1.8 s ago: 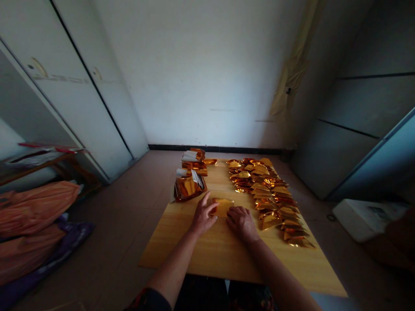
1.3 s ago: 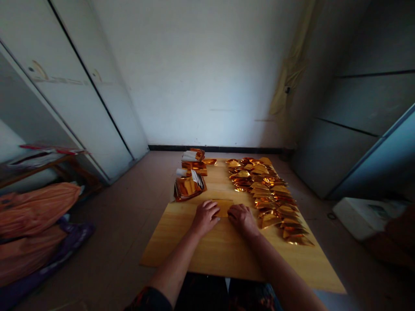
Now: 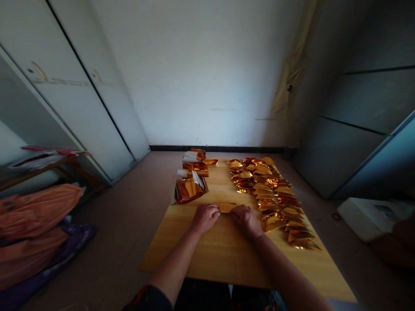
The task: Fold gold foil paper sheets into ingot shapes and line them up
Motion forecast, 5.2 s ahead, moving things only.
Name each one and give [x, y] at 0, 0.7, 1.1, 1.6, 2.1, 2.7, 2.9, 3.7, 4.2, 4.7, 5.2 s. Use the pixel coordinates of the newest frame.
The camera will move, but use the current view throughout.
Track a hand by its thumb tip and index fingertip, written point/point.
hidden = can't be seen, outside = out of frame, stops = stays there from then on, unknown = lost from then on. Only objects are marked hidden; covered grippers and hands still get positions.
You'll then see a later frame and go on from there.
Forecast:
left hand: [218, 212]/[222, 212] [214, 206]/[219, 198] [214, 206]/[219, 200] [214, 206]/[218, 201] [214, 206]/[217, 203] [217, 207]/[217, 208] [215, 206]/[216, 208] [216, 209]/[215, 206] [210, 210]/[216, 208] [211, 209]/[215, 200] [213, 212]/[217, 210]
right hand: [233, 212]/[230, 214] [232, 204]/[232, 202] [231, 205]/[231, 200] [232, 203]/[230, 202] [232, 203]/[231, 202] [231, 203]/[231, 204] [231, 203]/[230, 203] [228, 209]/[230, 204] [236, 206]/[231, 203] [236, 206]/[231, 201] [237, 210]/[232, 207]

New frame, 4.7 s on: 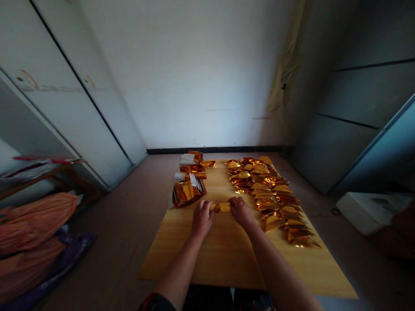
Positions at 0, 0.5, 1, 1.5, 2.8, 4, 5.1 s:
left hand: [210, 212]/[214, 203] [212, 215]/[216, 212] [211, 216]/[217, 202] [215, 214]/[217, 200] [219, 218]/[221, 218] [214, 216]/[218, 207] [215, 219]/[219, 219]
right hand: [235, 207]/[230, 202] [236, 211]/[231, 208] [233, 211]/[228, 208] [233, 208]/[229, 208] [227, 221]/[225, 220] [227, 220]/[224, 218] [232, 217]/[229, 216]

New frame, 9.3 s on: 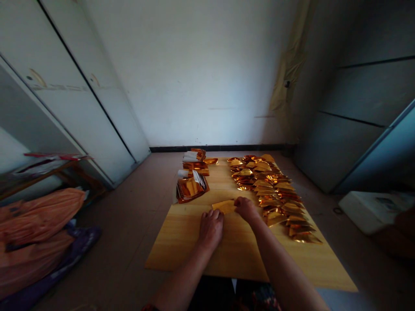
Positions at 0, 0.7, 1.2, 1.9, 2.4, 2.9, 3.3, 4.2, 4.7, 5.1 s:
gold foil paper sheet: [224, 206] [225, 208] [225, 208] [226, 210] [225, 213] [225, 213] [226, 213] [226, 213] [226, 217] [225, 217]
left hand: [220, 219]/[224, 216] [219, 214]/[222, 216] [218, 211]/[219, 202] [214, 219]/[221, 218] [217, 228]/[222, 223] [220, 230]/[223, 224] [221, 230]/[223, 223] [224, 231]/[226, 221] stops
right hand: [239, 208]/[235, 206] [237, 209]/[233, 204] [235, 210]/[233, 207] [239, 215]/[234, 215] [236, 222]/[234, 220] [231, 217]/[224, 213] [238, 215]/[235, 214] [232, 206]/[227, 202] [229, 213]/[226, 212] [229, 215]/[226, 213]

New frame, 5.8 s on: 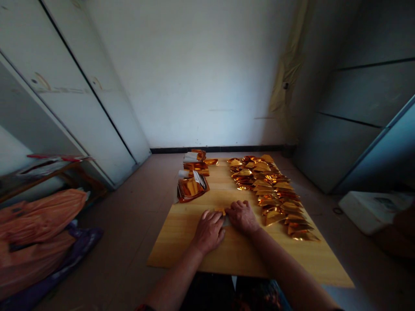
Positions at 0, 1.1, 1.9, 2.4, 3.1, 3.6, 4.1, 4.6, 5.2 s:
left hand: [224, 230]/[228, 220] [222, 226]/[226, 218] [225, 225]/[225, 217] [222, 221]/[224, 220] stops
right hand: [230, 215]/[227, 213] [237, 222]/[232, 215] [231, 221]/[234, 220] [232, 220]/[232, 221] [232, 217]/[231, 217] stops

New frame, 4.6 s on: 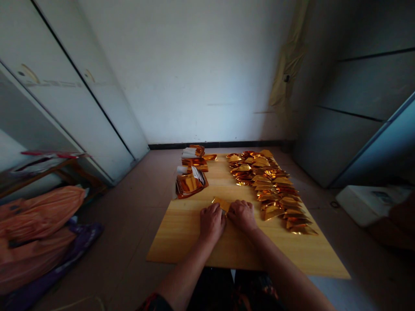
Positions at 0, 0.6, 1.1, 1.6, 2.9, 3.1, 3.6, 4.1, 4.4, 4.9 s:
left hand: [222, 215]/[223, 212] [221, 215]/[224, 212] [220, 213]/[223, 213] [224, 220]/[225, 215] [223, 217]/[226, 213] [222, 220]/[226, 215] [221, 222]/[226, 215] [221, 224]/[226, 214] stops

